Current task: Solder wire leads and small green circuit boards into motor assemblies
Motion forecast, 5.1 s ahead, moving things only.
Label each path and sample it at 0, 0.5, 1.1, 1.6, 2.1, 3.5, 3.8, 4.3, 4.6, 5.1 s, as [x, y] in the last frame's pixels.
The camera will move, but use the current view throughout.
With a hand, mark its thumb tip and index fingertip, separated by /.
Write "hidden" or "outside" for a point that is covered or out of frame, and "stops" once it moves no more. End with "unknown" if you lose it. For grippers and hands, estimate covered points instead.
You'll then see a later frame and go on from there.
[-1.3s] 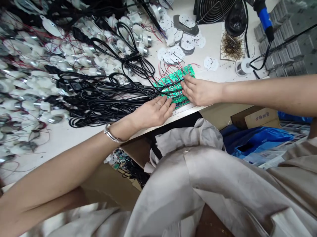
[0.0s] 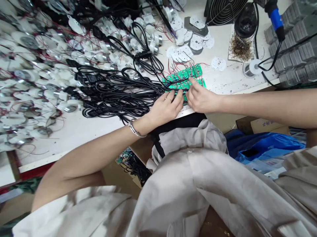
bunch of green circuit boards: [184, 83] [186, 83] [186, 86] [185, 85] [186, 84] [185, 87] [183, 86] [181, 90] [180, 91] [179, 94]
left hand: [181, 107]/[182, 98] [179, 103]/[178, 101] [166, 111]/[171, 97] [171, 97]/[174, 87] [170, 93]/[170, 90] [172, 97]/[175, 91] [173, 94]/[170, 92] [171, 102]/[172, 95] [168, 104]/[172, 99] [170, 86]/[163, 77]
right hand: [188, 101]/[179, 103] [186, 107]/[185, 103] [213, 77]/[205, 81] [198, 84]/[190, 80] [194, 86]/[183, 84] [186, 104]/[181, 98] [185, 103]/[182, 98] [182, 97]/[179, 94] [185, 95]/[181, 93] [183, 74]/[186, 73]

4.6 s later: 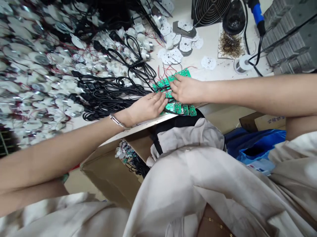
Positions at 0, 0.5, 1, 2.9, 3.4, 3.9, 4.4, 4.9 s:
bunch of green circuit boards: [175, 92] [176, 95] [176, 96] [174, 98] [177, 99] [177, 96] stops
bundle of black power cords: [111, 96] [111, 96] [111, 96] [111, 96] [111, 96] [111, 96] [111, 96] [105, 103]
small green circuit board with leads: [193, 111] [193, 111] [193, 111] [193, 111] [193, 111] [193, 111] [193, 111] [187, 134]
left hand: [162, 106]/[167, 100] [163, 89]/[158, 81] [163, 87]/[157, 90] [159, 86]/[158, 86] [159, 88]/[152, 87] [158, 84]/[153, 84] [149, 122]/[149, 108] [149, 112]/[147, 97]
right hand: [178, 96]/[175, 94] [176, 76]/[180, 75] [178, 77]/[177, 76] [161, 83]/[165, 81] unknown

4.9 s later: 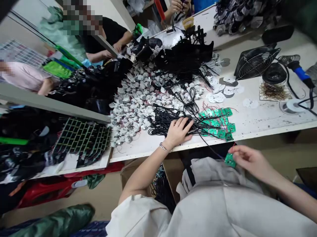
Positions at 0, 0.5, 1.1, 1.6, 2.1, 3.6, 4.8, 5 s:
blue-handled soldering iron: [300, 72] [300, 72] [300, 72] [300, 72] [300, 72] [299, 68] [295, 110] [294, 110]
bunch of green circuit boards: [217, 122] [208, 114] [202, 108] [203, 104] [206, 105] stops
bundle of black power cords: [173, 122] [167, 116] [166, 110] [169, 112] stops
white LED plate: [251, 103] [251, 103] [239, 107] [230, 109] hidden [226, 122] [223, 123] [223, 124]
bunch of white LED plates: [215, 97] [215, 97] [222, 90] [225, 95] [233, 102] stops
left hand: [192, 134]/[193, 122] [181, 119]/[182, 112] [181, 120]/[178, 107] [219, 122]/[222, 113] [222, 134]/[222, 130] [221, 135]/[221, 136] [224, 132]/[225, 131] [225, 132]/[226, 131]
right hand: [230, 154]/[227, 152] [209, 121]/[208, 114] [226, 95]/[223, 88] [226, 104]/[220, 97] [243, 109]/[238, 100] [294, 65]/[312, 57] [290, 104]/[286, 102] [289, 104]/[286, 102]

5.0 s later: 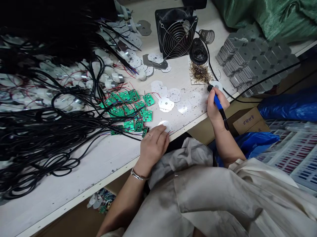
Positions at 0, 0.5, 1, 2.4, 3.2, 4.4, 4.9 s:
blue-handled soldering iron: [216, 101] [222, 108] [176, 136] [195, 144] [186, 148] [175, 142] [174, 141]
left hand: [168, 134]/[168, 134] [155, 133]/[156, 133] [160, 130]/[159, 132] [156, 131]/[155, 132] [155, 132]/[155, 134] [158, 136]/[158, 135] [157, 135]/[157, 135]
right hand: [213, 92]/[211, 88] [221, 100]/[217, 90] [172, 134]/[170, 126] [186, 138]/[182, 137] [178, 141]/[176, 142] [168, 139]/[165, 132] [168, 139]/[165, 132]

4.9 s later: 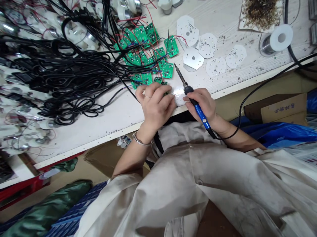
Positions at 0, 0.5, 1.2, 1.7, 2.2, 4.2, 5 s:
blue-handled soldering iron: [196, 105] [220, 106] [218, 106] [217, 106] [205, 102] [196, 109] [195, 107]
small motor with white plastic mount and wires: hidden hidden hidden hidden hidden [59, 138] [116, 116]
left hand: [173, 98]/[173, 99] [174, 98]/[174, 100] [175, 97]/[174, 101] [175, 97]/[175, 100] [175, 96]/[174, 99] [62, 135]/[59, 127] [143, 123]/[145, 121]
right hand: [186, 103]/[185, 94] [207, 98]/[202, 98] [204, 99]/[200, 100] [204, 100]/[199, 100] [194, 102]/[193, 91] [186, 107]/[184, 102] [187, 105]/[183, 101]

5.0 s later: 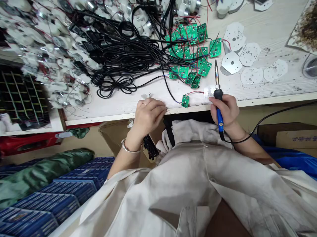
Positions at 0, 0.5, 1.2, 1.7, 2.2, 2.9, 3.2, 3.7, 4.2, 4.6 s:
blue-handled soldering iron: [219, 109] [230, 106] [229, 103] [235, 101] [261, 113] [258, 111] [259, 111] [259, 109] [269, 109] outside
small motor with white plastic mount and wires: [147, 97] [156, 94] [182, 83] stops
left hand: [166, 110]/[167, 109] [166, 96]/[166, 98] [157, 60]/[158, 67] [208, 96]/[207, 99] [206, 96]/[206, 99] stops
right hand: [212, 105]/[209, 100] [222, 105]/[222, 93] [219, 100]/[222, 89] [224, 99]/[229, 87] [250, 99]/[238, 103] [244, 100]/[235, 103] [247, 99]/[238, 101] [246, 98]/[236, 101] [261, 97]/[249, 101] outside/[314, 76]

